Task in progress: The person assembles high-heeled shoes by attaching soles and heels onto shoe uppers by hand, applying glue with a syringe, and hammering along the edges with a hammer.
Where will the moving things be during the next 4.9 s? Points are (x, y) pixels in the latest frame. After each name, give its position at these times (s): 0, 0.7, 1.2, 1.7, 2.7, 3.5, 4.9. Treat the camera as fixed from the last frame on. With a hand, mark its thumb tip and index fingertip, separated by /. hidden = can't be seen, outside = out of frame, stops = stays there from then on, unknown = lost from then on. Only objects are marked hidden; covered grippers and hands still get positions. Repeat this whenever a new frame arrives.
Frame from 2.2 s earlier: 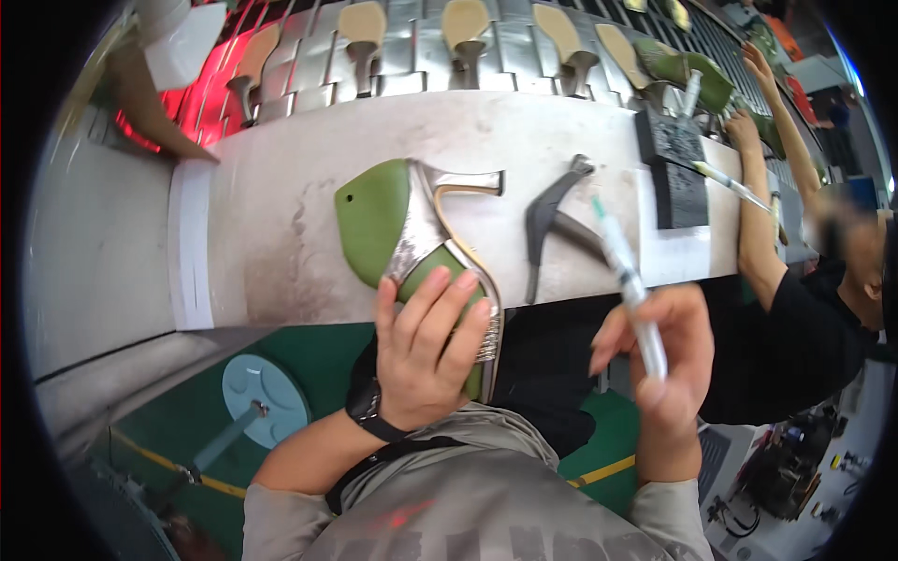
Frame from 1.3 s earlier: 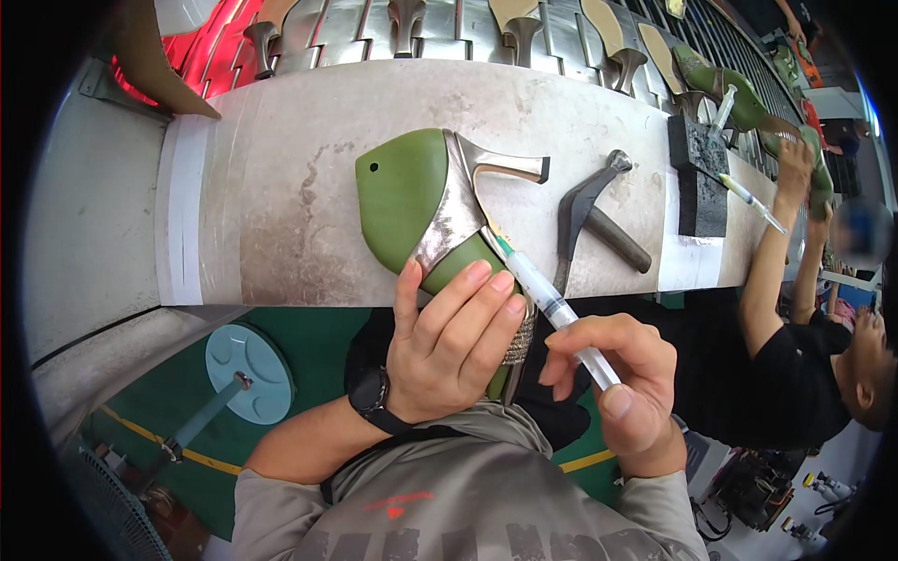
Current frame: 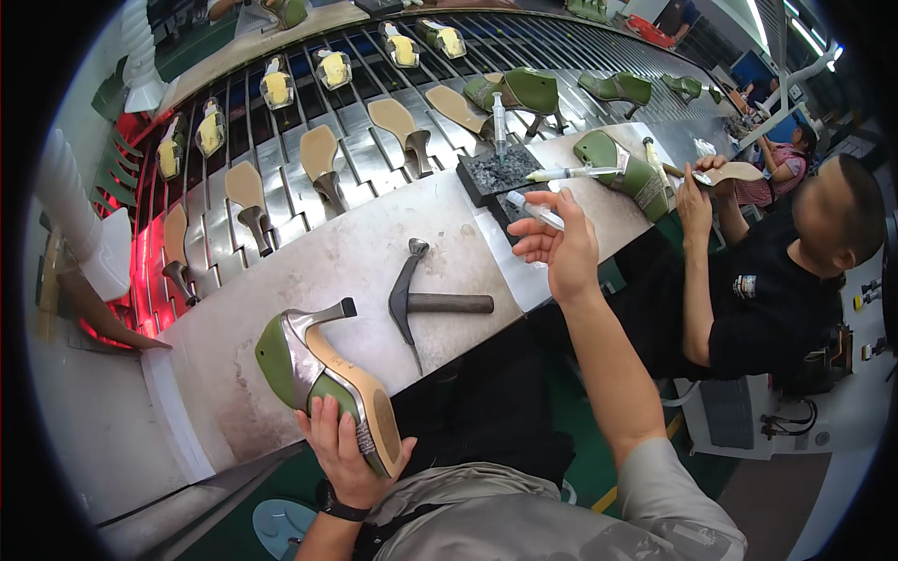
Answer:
silver high-heeled sandal on green last: (331, 381) (317, 380) (322, 379) (298, 395) (132, 396) hidden (141, 400)
strappy shoe upper on green last: (443, 38) (443, 38) (443, 38) (443, 38) (443, 38) (443, 38) (301, 413)
tan sole with metallic heel: hidden hidden hidden hidden hidden (528, 41) (305, 361)
left hand: (409, 437)/(347, 410) (416, 445)/(341, 403) (410, 441)/(349, 404) (337, 463)/(338, 427) (172, 401)/(132, 384) (329, 352)/(301, 317) (309, 395)/(252, 398)
right hand: (569, 187)/(532, 195) (357, 404)/(342, 358) (375, 411)/(345, 359) (366, 463)/(332, 374) (474, 76)/(477, 52) (549, 52)/(551, 57) (301, 396)/(284, 342)

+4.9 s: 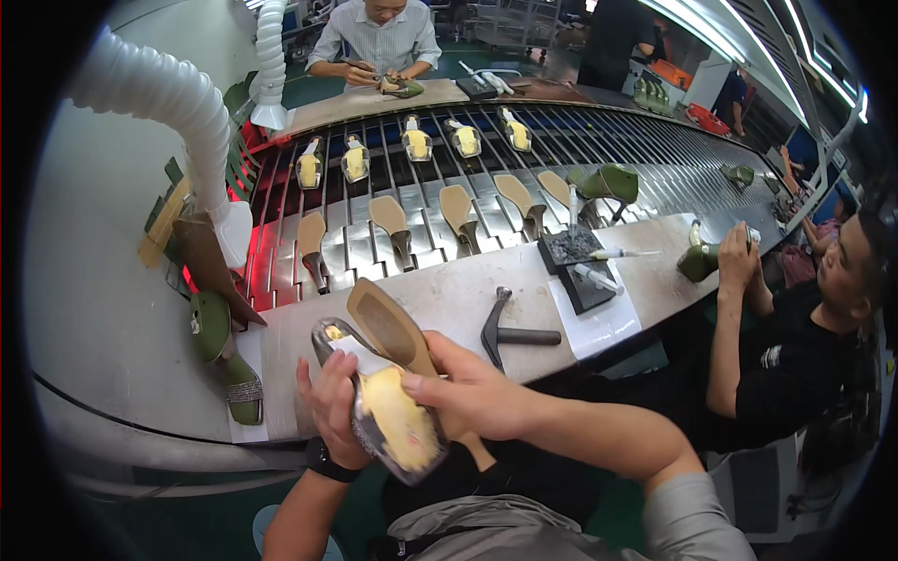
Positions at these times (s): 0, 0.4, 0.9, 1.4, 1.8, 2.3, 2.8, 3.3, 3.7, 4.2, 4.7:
strappy shoe upper on green last: (379, 404) (320, 354) (339, 362) (314, 363) (323, 347) (354, 335) (391, 344) (427, 355) (413, 390) (420, 392) (425, 393)
tan sole with metallic heel: (407, 351) (451, 328) (421, 310) (426, 308) (427, 308) (435, 314) (496, 423) (449, 414) (430, 416) (435, 418) (449, 430)
left hand: (391, 390)/(351, 369) (338, 345)/(321, 309) (332, 325)/(330, 301) (308, 321)/(303, 311) (348, 335)/(324, 311) (307, 309)/(333, 265) (343, 292)/(358, 252) (386, 339)/(419, 294) (420, 444)/(432, 335) (423, 423)/(433, 337) (410, 391)/(447, 349)
right hand: (402, 371)/(389, 337) (443, 321)/(437, 315) (441, 307)/(426, 314) (424, 328)/(441, 347) (424, 331)/(442, 348) (459, 344)/(461, 333) (500, 431)/(488, 419) (450, 417)/(426, 427) (446, 438)/(435, 454) (447, 440)/(448, 465) (453, 449)/(464, 470)

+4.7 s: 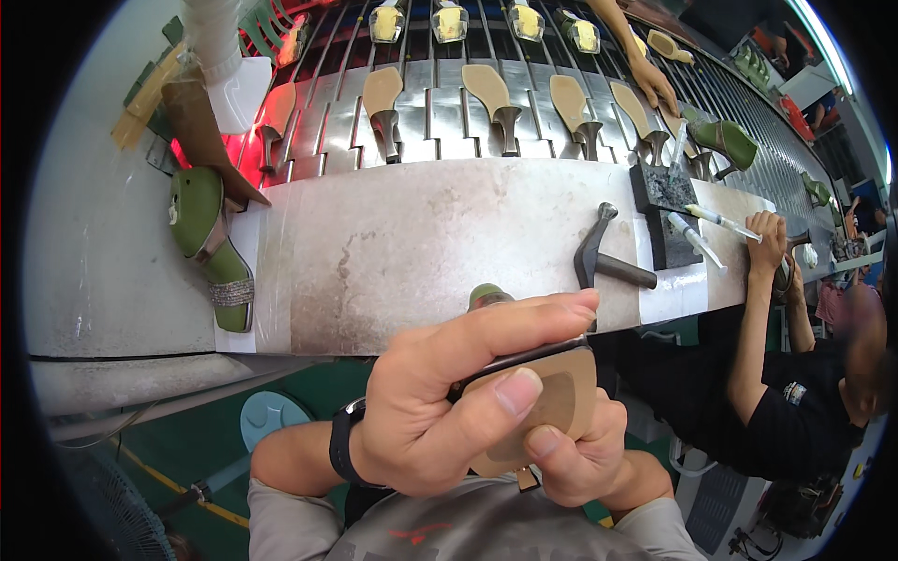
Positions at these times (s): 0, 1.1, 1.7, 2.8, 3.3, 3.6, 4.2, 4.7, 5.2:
strappy shoe upper on green last: (505, 344) (556, 290) (459, 358) (453, 243) (467, 237) (471, 226) (442, 275) (431, 290) (415, 291)
tan sole with metallic heel: (533, 414) (610, 301) (451, 412) (454, 301) (467, 296) (468, 289) (474, 287) (459, 306) (441, 307)
left hand: (511, 372)/(567, 306) (588, 232)/(605, 155) (384, 381)/(459, 286) (420, 300)/(415, 264) (452, 295)/(451, 263) (466, 281)/(453, 260) (491, 210)/(495, 191) (417, 158)/(476, 213) (406, 174)/(467, 216)
right hand: (522, 425)/(520, 443) (628, 276)/(577, 283) (471, 431)/(491, 436) (491, 290)/(498, 275) (502, 286)/(512, 269) (506, 283)/(515, 266) (552, 263)/(566, 190) (483, 292)/(465, 258) (466, 287)/(447, 253)

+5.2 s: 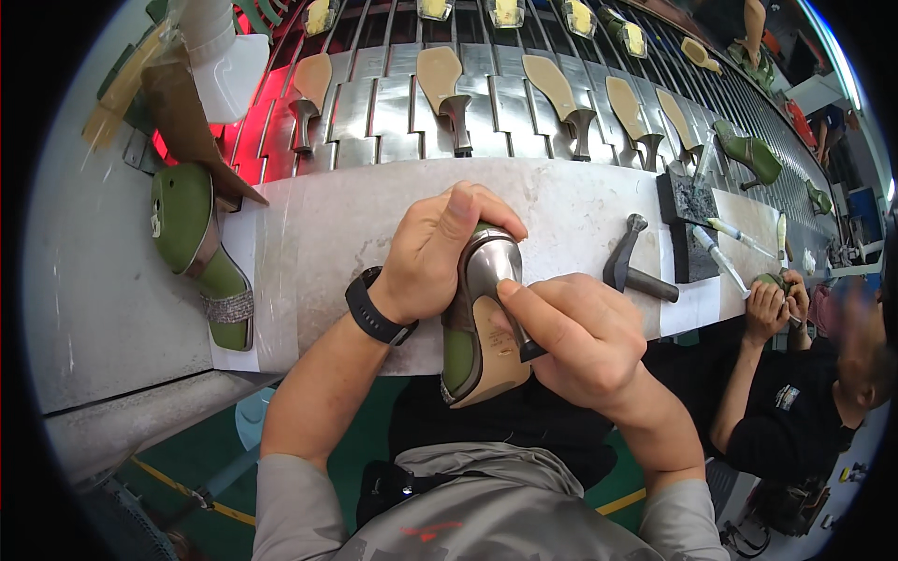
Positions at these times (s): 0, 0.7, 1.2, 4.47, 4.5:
strappy shoe upper on green last: (466, 316) (473, 294) (487, 296) (491, 271) (489, 271)
tan sole with metallic heel: (497, 334) (514, 290) (528, 291) (505, 296) (503, 295)
left hand: (464, 186)/(517, 230) (500, 167)/(502, 177) (507, 156)/(515, 175) (488, 322)/(478, 264) (488, 323)/(478, 265)
right hand: (519, 310)/(509, 279) (509, 237)/(520, 199) (519, 204)/(527, 187) (503, 306)/(508, 242) (501, 308)/(505, 243)

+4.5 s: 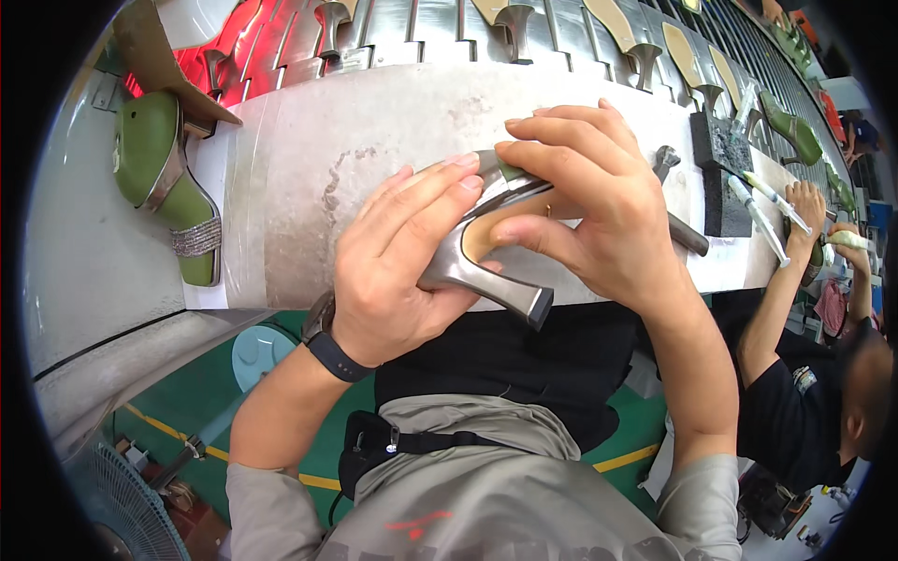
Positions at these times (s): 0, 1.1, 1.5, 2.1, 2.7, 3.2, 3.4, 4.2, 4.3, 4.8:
strappy shoe upper on green last: (491, 185) (490, 190) (516, 178) (532, 175) (556, 181) (559, 206) (584, 200) (570, 186) (571, 189) (571, 196)
tan sole with metallic heel: (508, 217) (507, 226) (537, 225) (548, 222) (571, 214) (575, 238) (602, 231) (591, 224) (593, 225) (592, 231)
cobbler's hammer: (658, 189) (658, 189) (658, 189) (658, 189) (658, 189) (681, 230) (764, 208) (751, 138) (754, 142) (759, 147)
left hand: (488, 253)/(476, 174) (493, 257)/(490, 199) (515, 257)/(522, 177) (521, 256)/(538, 188) (565, 235)/(561, 131) (563, 250)/(589, 145) (600, 235)/(607, 132) (588, 207)/(585, 147) (587, 205)/(586, 146) (605, 209)/(586, 152)
right hand: (505, 234)/(513, 151) (521, 215)/(508, 150) (540, 227)/(546, 147) (549, 234)/(555, 158) (632, 205)/(655, 146) (667, 217)/(661, 176) (701, 193)/(685, 172) (694, 155)/(661, 135) (697, 157)/(664, 135) (699, 162)/(665, 136)

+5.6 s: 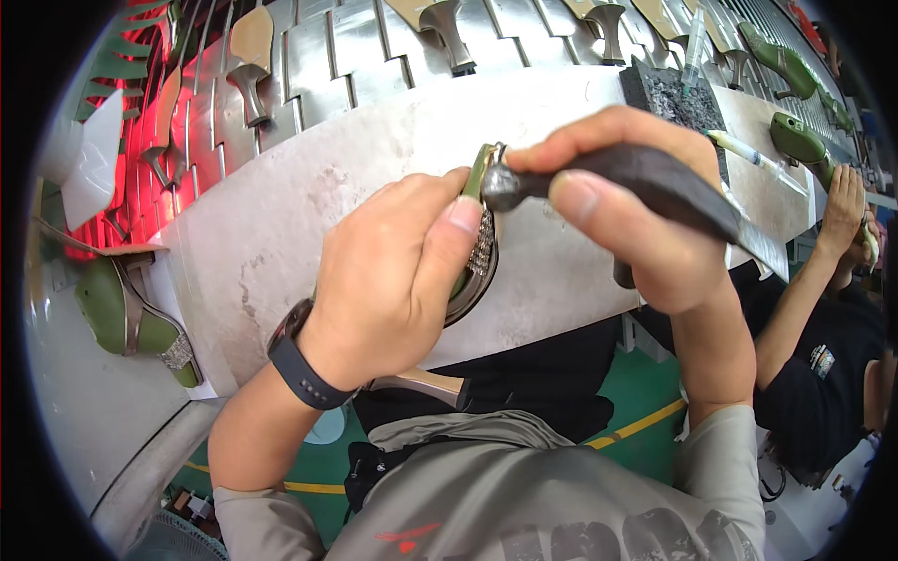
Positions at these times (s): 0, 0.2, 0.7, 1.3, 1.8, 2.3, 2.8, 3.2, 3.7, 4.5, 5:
strappy shoe upper on green last: (456, 269) (462, 267) (467, 265) (448, 278) (434, 282) (428, 283) (457, 265) (442, 255) (399, 400) (324, 431) (357, 338)
tan sole with metallic heel: (480, 295) (481, 293) (474, 305) (466, 299) (453, 312) (448, 305) (479, 294) (477, 275) (451, 402) (388, 448) (412, 333)
cobbler's hammer: (638, 180) (619, 246) (589, 344) (471, 438) (456, 423) (500, 420) (617, 290) (605, 128) hidden outside (465, 531)
left hand: (478, 207)/(474, 185) (474, 198)/(470, 190) (477, 196)/(469, 195) (458, 186)/(453, 205) (418, 237)/(426, 220) (428, 235)/(428, 196) (480, 287)/(464, 170) (465, 274)/(434, 153) (510, 406)/(455, 288) (467, 473)/(340, 492) (460, 383)/(395, 393)
right hand: (568, 190)/(540, 156) (575, 261)/(553, 219) (534, 340)/(544, 286) (429, 408)/(446, 361) (440, 408)/(445, 369) (453, 403)/(449, 360) (564, 275)/(550, 233) (573, 97)/(548, 104) outside (473, 529)/(464, 492) (437, 512)/(443, 489)

